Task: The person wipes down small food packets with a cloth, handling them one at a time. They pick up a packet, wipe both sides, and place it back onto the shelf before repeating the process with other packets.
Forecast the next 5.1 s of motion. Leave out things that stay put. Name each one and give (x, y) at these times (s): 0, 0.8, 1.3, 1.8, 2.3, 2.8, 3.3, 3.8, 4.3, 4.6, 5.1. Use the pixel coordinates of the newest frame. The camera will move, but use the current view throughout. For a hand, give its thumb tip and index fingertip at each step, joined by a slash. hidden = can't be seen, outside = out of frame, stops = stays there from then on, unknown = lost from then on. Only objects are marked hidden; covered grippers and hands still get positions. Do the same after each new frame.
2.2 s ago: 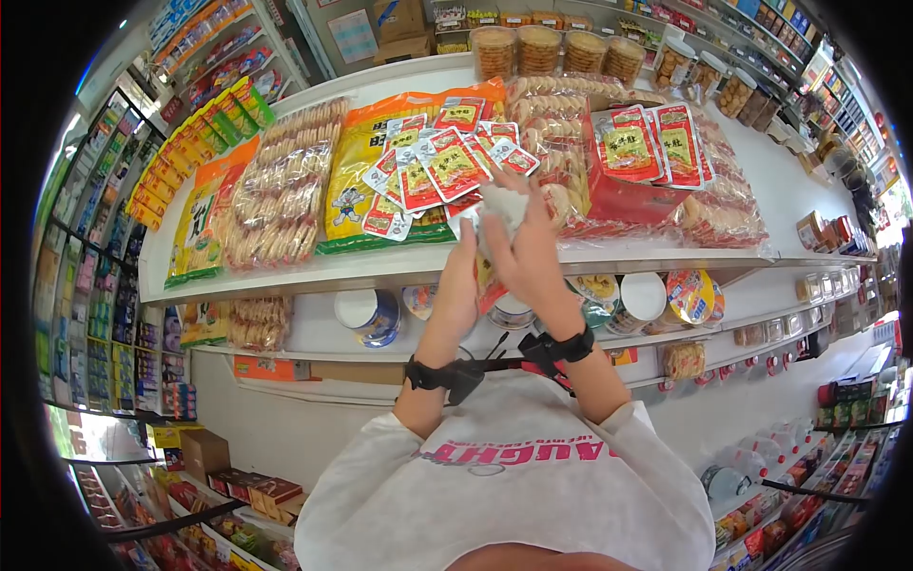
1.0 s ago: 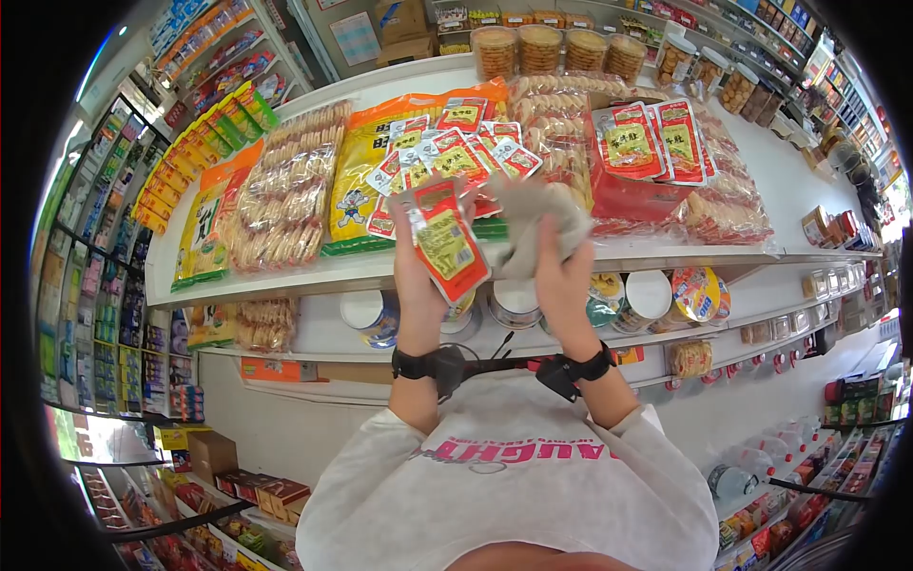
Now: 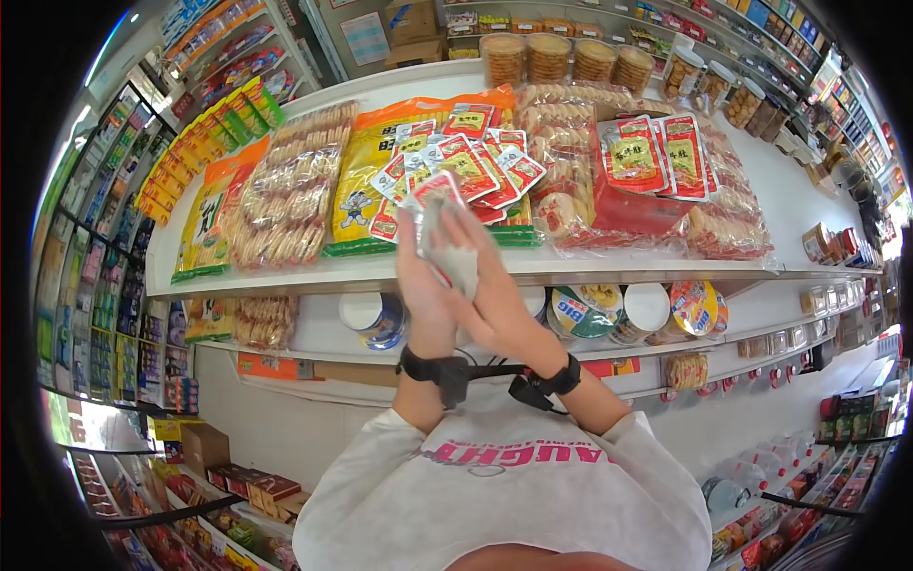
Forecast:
grey cleaning cloth: (451, 257) (541, 245) (562, 226) (480, 240) (436, 259) (508, 255) (487, 270) (490, 239) (455, 257) (513, 222) (546, 221)
red and yellow snack packet: (437, 207) (491, 226) (477, 244) (485, 206) (433, 213) (466, 242) (479, 226) (495, 208) (433, 204) (466, 223) (490, 219)
left hand: (404, 221)/(436, 189) (459, 211)/(438, 185) (445, 209)/(489, 200) (416, 214)/(463, 201) (389, 222)/(428, 202) (432, 207)/(449, 206) (449, 209)/(486, 195) (442, 222)/(489, 207) (401, 218)/(434, 189) (430, 210)/(451, 194) (480, 212)/(484, 203)
right hand: (453, 290)/(446, 234) (508, 253)/(513, 236) (560, 232)/(555, 218) (473, 284)/(459, 234) (453, 298)/(441, 251) (496, 265)/(495, 248) (494, 277)/(492, 257) (467, 263)/(456, 232) (461, 276)/(452, 222) (508, 230)/(501, 223) (533, 226)/(533, 213)

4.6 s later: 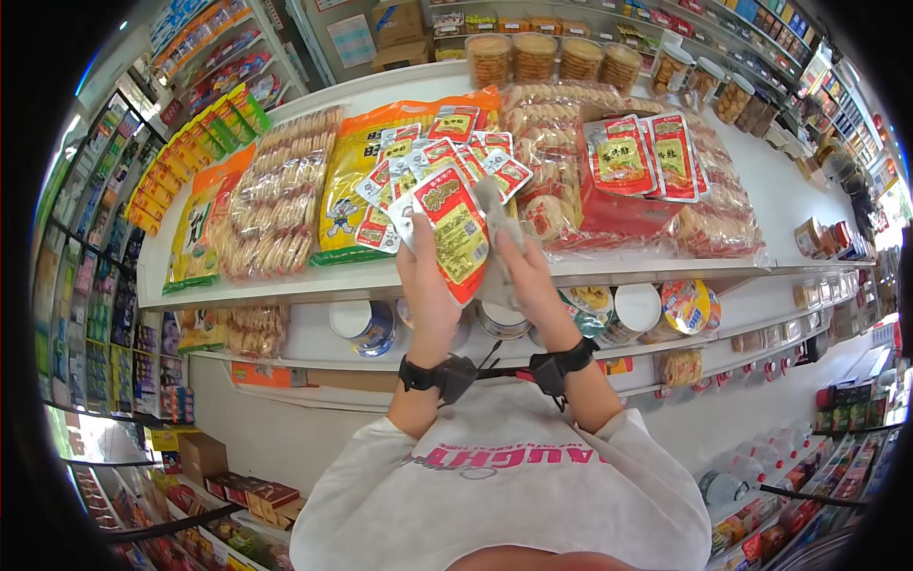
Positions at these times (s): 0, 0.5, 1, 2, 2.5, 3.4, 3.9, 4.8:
grey cleaning cloth: (499, 228) (533, 226) (510, 244) (533, 193) (495, 217) (629, 197) (644, 195) (633, 201)
red and yellow snack packet: (451, 231) (475, 226) (514, 199) (490, 171) (479, 172) stops
red and yellow snack packet: (671, 156) (671, 156) (671, 156) (671, 156) (671, 156) (671, 156) (667, 144) (649, 124)
left hand: (413, 219)/(435, 202) (464, 220)/(468, 210) (473, 227)/(490, 215) (502, 232)/(504, 201) (489, 241)/(487, 207) (500, 233)/(501, 205) (492, 229)/(496, 205) (477, 221)/(486, 208)
right hand: (494, 237)/(488, 229) (519, 232)/(519, 218) (512, 255)/(519, 230) (520, 197)/(539, 180) (510, 248)/(507, 204) (638, 197)/(647, 173) (649, 199)/(661, 173) (639, 210)/(656, 172)

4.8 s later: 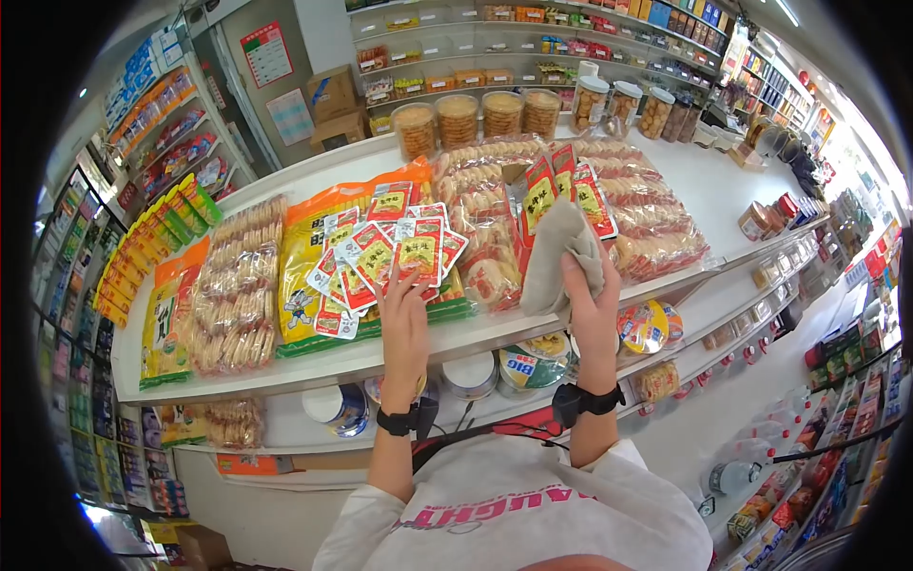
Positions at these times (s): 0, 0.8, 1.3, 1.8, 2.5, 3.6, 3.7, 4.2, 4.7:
grey cleaning cloth: (559, 254) (490, 293) (398, 321) (425, 306) (450, 296) (436, 314) (440, 317) (422, 322) (465, 312)
red and yellow snack packet: (565, 174) (399, 326) (382, 295) (445, 380) (426, 308) (443, 374) (443, 379) (436, 375) (424, 337)
left hand: (421, 299)/(428, 285) (383, 304)/(393, 287) (345, 326)/(391, 292) (409, 318)/(437, 311) (395, 301)/(369, 277) (417, 316)/(422, 297) (417, 319)/(426, 301) (403, 309)/(405, 301) (378, 317)/(391, 300)
right hand: (566, 261)/(577, 220) (496, 301)/(496, 280) (401, 358)/(386, 313) (415, 327)/(405, 313) (451, 325)/(445, 289) (445, 302)/(443, 285) (455, 295)/(447, 285) (429, 327)/(433, 299) (461, 309)/(450, 294)

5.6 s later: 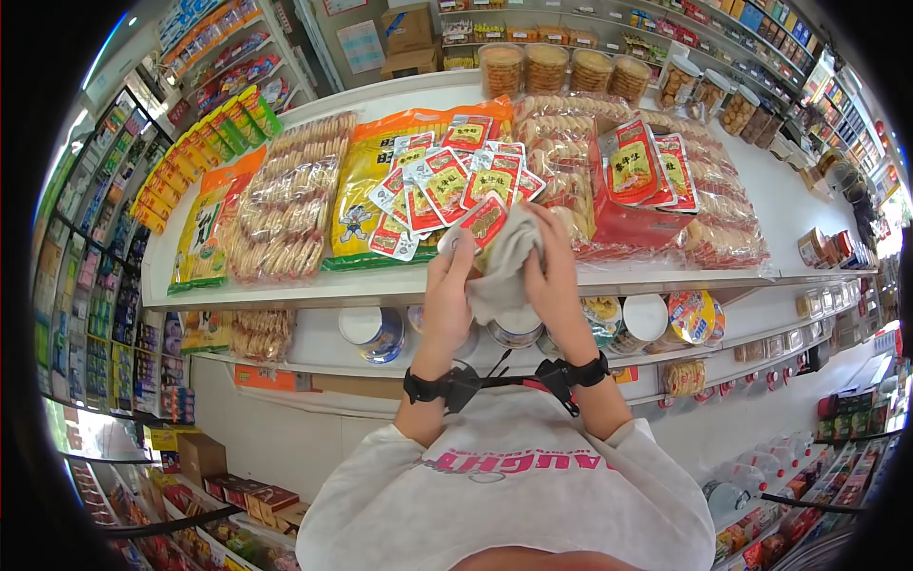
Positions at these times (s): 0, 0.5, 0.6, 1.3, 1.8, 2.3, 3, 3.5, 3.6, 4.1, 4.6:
grey cleaning cloth: (508, 268) (503, 276) (504, 283) (532, 264) (530, 269) (543, 265) (538, 232) (530, 244) (539, 244) (618, 216) (623, 225)
red and yellow snack packet: (479, 236) (481, 234) (481, 234) (512, 205) (485, 208) (538, 227) (482, 198) (448, 183) stops
left hand: (459, 234)/(482, 229) (461, 222)/(480, 223) (468, 228)/(484, 234) (500, 236)/(506, 235) (471, 232)/(477, 229) (511, 263)/(510, 263) (486, 221)/(457, 193) (477, 228)/(463, 204) (481, 229)/(469, 203) (475, 231)/(463, 199) (468, 228)/(463, 202)
right hand: (530, 251)/(526, 206) (508, 277)/(505, 241) (509, 274)/(508, 243) (536, 248)/(535, 232) (548, 259)/(548, 242) (546, 249)/(545, 240) (535, 237)/(538, 223) (533, 245)/(536, 222) (539, 251)/(543, 226) (635, 208)/(641, 178) (637, 219)/(660, 186)

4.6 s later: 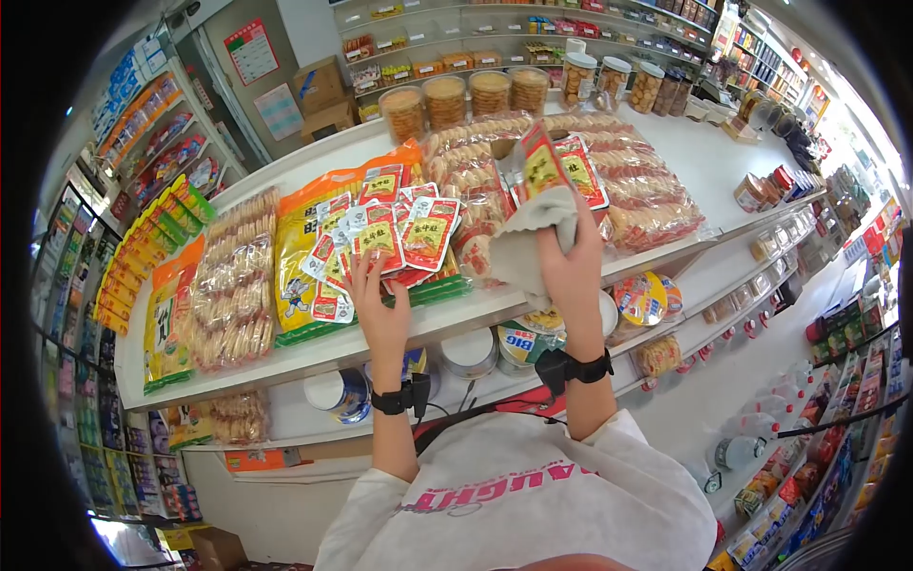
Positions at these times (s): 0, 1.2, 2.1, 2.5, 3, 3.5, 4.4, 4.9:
grey cleaning cloth: (531, 240) (441, 286) (486, 272) (498, 275) (421, 285) (443, 270) (434, 263) (454, 273)
red and yellow snack packet: (542, 167) (439, 257) (442, 278) (456, 302) (448, 301) (442, 301) (418, 273) (421, 288)
left hand: (393, 279)/(383, 256) (432, 295)/(437, 270) (431, 289)/(419, 272) (446, 300)/(434, 278) (385, 300)/(427, 263) (444, 299)/(441, 286) (413, 287)/(440, 289) (390, 283)/(420, 295)
right hand: (542, 229)/(559, 191) (433, 290)/(459, 217) (456, 274)/(461, 250) (457, 284)/(460, 277) (427, 308)/(424, 248) (444, 286)/(436, 247) (434, 282)/(436, 232) (439, 282)/(439, 257)

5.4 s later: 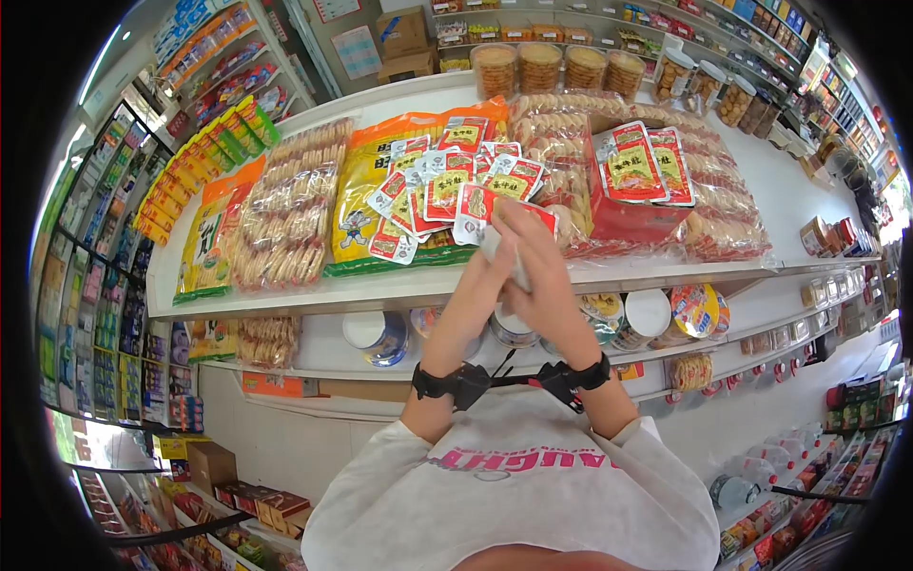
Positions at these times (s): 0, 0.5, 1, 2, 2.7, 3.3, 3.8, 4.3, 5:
grey cleaning cloth: (505, 254) (537, 233) (534, 256) (532, 222) (565, 242) (572, 243) (564, 225) (549, 211) (663, 210)
red and yellow snack packet: (499, 223) (499, 216) (495, 220) (479, 235) (514, 254) (519, 243) (514, 220) (506, 176) (516, 167)
left hand: (501, 241)/(514, 230) (498, 241)/(505, 254) (510, 238)/(522, 231) (463, 218)/(492, 221) (509, 244)/(508, 232) (515, 247)/(513, 239) (500, 240)/(501, 235) (507, 238)/(515, 208) (521, 247)/(519, 219)
right hand: (509, 268)/(503, 225) (520, 242)/(543, 200) (519, 263)/(523, 227) (513, 232)/(516, 205) (521, 249)/(531, 226) (527, 245)/(538, 223) (529, 234)/(540, 212) (533, 208)/(543, 198) (653, 202)/(661, 190)

